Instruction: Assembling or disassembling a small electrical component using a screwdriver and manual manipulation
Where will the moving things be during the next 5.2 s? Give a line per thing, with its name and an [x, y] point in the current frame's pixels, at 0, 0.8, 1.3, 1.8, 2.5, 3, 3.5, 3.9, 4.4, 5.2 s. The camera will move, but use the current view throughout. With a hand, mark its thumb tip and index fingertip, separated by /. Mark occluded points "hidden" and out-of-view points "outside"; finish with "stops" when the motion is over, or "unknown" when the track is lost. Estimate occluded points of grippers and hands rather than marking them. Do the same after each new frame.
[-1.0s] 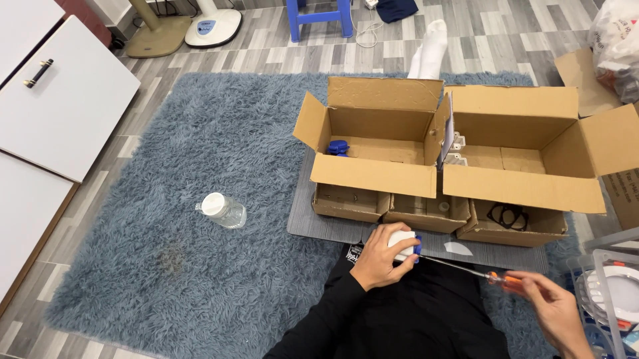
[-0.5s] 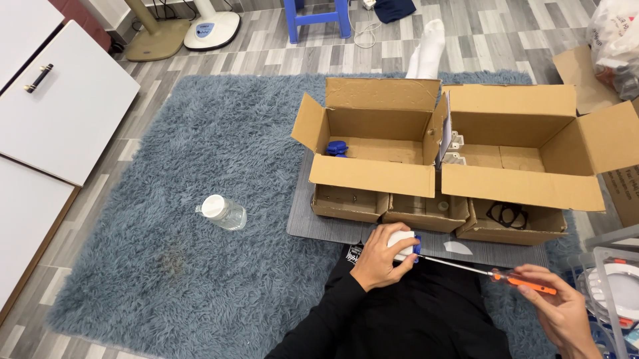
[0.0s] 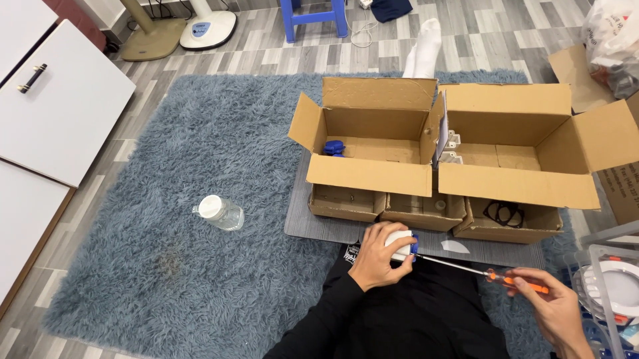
orange-handled screwdriver: [485, 273] [495, 275] [499, 277] [494, 274] [502, 269] [500, 270] [495, 275] [491, 273] [488, 274] [483, 274]
left hand: [410, 257]/[414, 239] [416, 254]/[417, 240] [390, 224]/[391, 221] [394, 230]/[383, 233] [408, 261]/[410, 227] [406, 254]/[413, 236] [419, 255]/[413, 242] [416, 252]/[415, 242] [415, 254]/[417, 245] [409, 257]/[421, 247]
right hand: [519, 284]/[514, 272] [534, 285]/[526, 277] [541, 289]/[532, 280] [529, 298]/[527, 279] [549, 284]/[546, 276] [547, 282]/[546, 277] [541, 284]/[540, 279] [535, 284]/[533, 277] [531, 279]/[520, 277] [519, 283]/[513, 273]

